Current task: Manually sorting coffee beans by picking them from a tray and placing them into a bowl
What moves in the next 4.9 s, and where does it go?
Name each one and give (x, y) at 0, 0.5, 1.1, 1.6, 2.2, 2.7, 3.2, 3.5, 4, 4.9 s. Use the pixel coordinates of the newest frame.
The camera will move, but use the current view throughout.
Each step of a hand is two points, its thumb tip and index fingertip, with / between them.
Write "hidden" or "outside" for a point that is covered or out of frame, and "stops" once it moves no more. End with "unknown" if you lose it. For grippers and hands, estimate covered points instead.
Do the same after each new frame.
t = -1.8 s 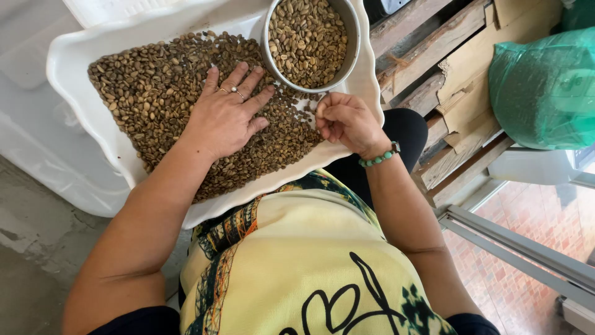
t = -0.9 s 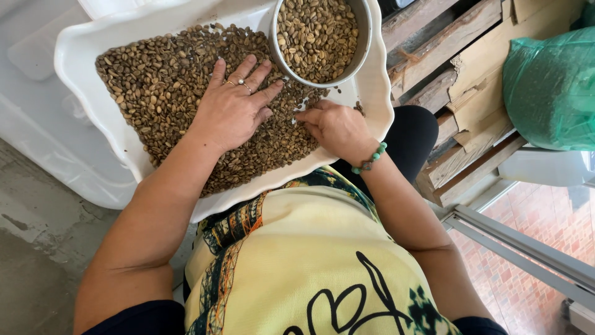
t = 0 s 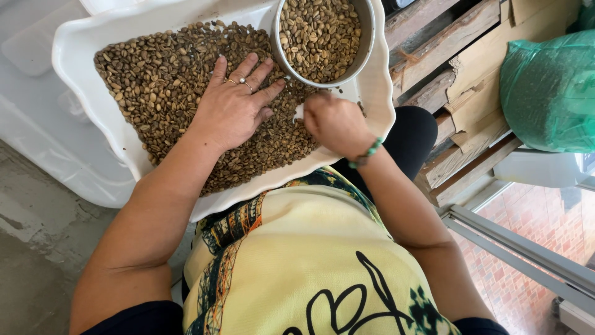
left hand: (273, 111)/(284, 81) (272, 111)/(284, 80) (275, 117)/(285, 83) (278, 132)/(293, 110) (276, 128)/(291, 100) (277, 126)/(292, 95) (276, 125)/(291, 92) stops
right hand: (313, 108)/(310, 122) (348, 106)/(344, 108) (329, 107)/(318, 99) (319, 118)/(308, 116) (306, 146)/(299, 139) (307, 127)/(295, 119) (312, 114)/(310, 111) (300, 122)/(306, 112) (318, 118)/(310, 116) (316, 120)/(309, 119)

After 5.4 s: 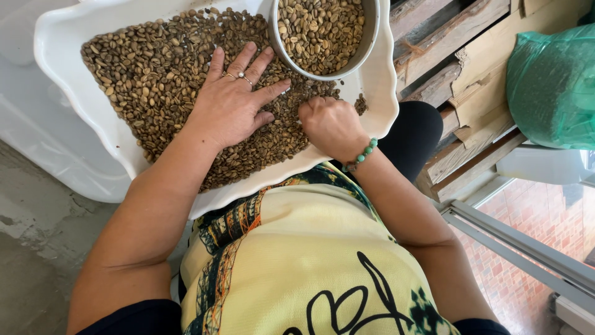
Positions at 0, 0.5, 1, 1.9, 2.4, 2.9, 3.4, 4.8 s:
white scalloped tray of coffee beans: (222, 83) (222, 83) (222, 83) (226, 69) (235, 67) (244, 70) (237, 70) (233, 71)
left hand: (275, 118)/(290, 82) (264, 182)/(275, 156) (286, 182)/(299, 159) (280, 101)/(291, 63) (298, 127)/(309, 93) (265, 19)/(274, 6) (276, 78)/(278, 63) (287, 111)/(291, 61)
right hand: (306, 111)/(313, 119) (320, 142)/(319, 154) (324, 125)/(325, 126) (371, 80)/(370, 75) (374, 92)/(377, 74) (377, 97)/(379, 73) (372, 97)/(377, 75) (372, 99)/(380, 75)

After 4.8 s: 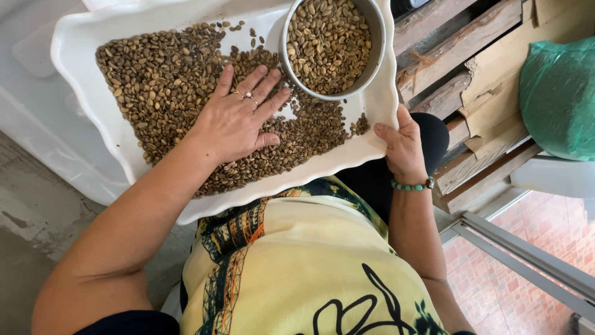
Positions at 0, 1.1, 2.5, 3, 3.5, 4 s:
white scalloped tray of coffee beans: (232, 96) (232, 93) (232, 93) (232, 93) (232, 92) (228, 83)
left hand: (284, 138)/(289, 88) (272, 124)/(275, 66) (266, 111)/(277, 75) (267, 116)/(276, 75) (268, 117)/(278, 74) (298, 143)/(304, 135)
right hand: (373, 125)/(381, 100) (304, 110)/(300, 109) (292, 150)/(280, 141) (337, 124)/(329, 118) (374, 118)/(378, 104) (376, 109)/(387, 91)

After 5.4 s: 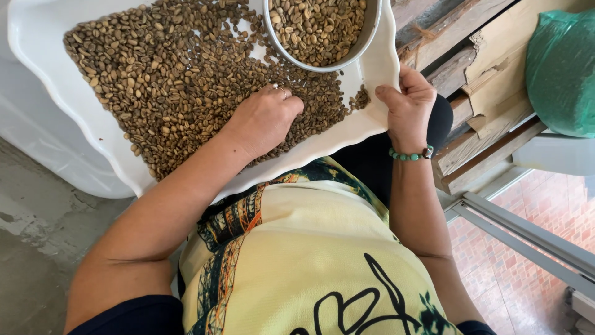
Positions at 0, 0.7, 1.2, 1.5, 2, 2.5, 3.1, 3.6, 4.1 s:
left hand: (293, 106)/(292, 115) (306, 108)/(300, 114) (302, 106)/(300, 116) (298, 104)/(297, 114) (306, 114)/(308, 126) (305, 142)/(308, 144) (299, 130)/(295, 136) (290, 113)/(287, 123) (281, 116)/(290, 120)
right hand: (374, 90)/(385, 65) (375, 92)/(385, 66) (375, 94)/(384, 71) (368, 104)/(375, 106) (308, 114)/(307, 112) (363, 97)/(357, 102) (372, 102)/(363, 94) (347, 115)/(336, 113) (325, 123)/(319, 120)

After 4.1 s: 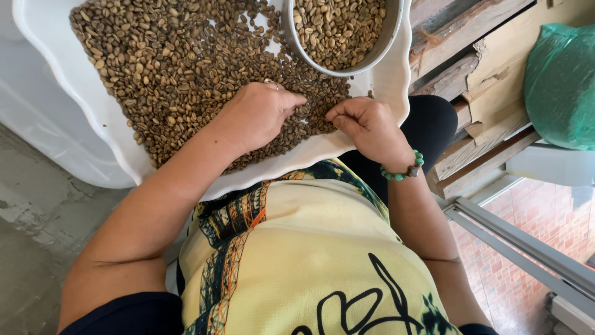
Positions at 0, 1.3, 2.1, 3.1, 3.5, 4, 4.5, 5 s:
left hand: (290, 109)/(299, 114) (271, 107)/(274, 102) (274, 113)/(276, 107) (289, 112)/(289, 119) (302, 120)/(292, 119) (306, 120)/(294, 126) (308, 123)/(297, 128) (286, 100)/(290, 97)
right hand: (334, 120)/(327, 117) (339, 108)/(334, 102) (337, 115)/(336, 108) (317, 121)/(313, 116) (310, 122)/(305, 120) (304, 127)/(305, 131) (305, 127)/(310, 138) (353, 115)/(343, 119)

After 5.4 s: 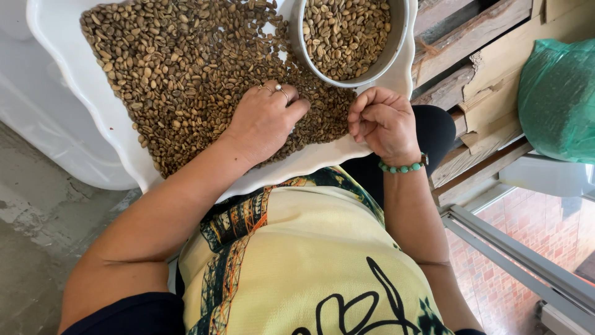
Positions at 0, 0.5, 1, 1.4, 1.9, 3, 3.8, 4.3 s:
left hand: (293, 105)/(301, 107) (291, 107)/(292, 109) (288, 107)/(292, 109) (288, 106)/(292, 107) (294, 111)/(296, 111) (292, 106)/(292, 112) (301, 127)/(302, 124) (300, 131)/(293, 128)
right hand: (363, 113)/(355, 109) (328, 121)/(322, 117) (322, 125)/(325, 126) (320, 123)/(323, 117) (315, 126)/(321, 123) (309, 157)/(311, 155) (365, 39)/(362, 56) (405, 70)/(422, 51)

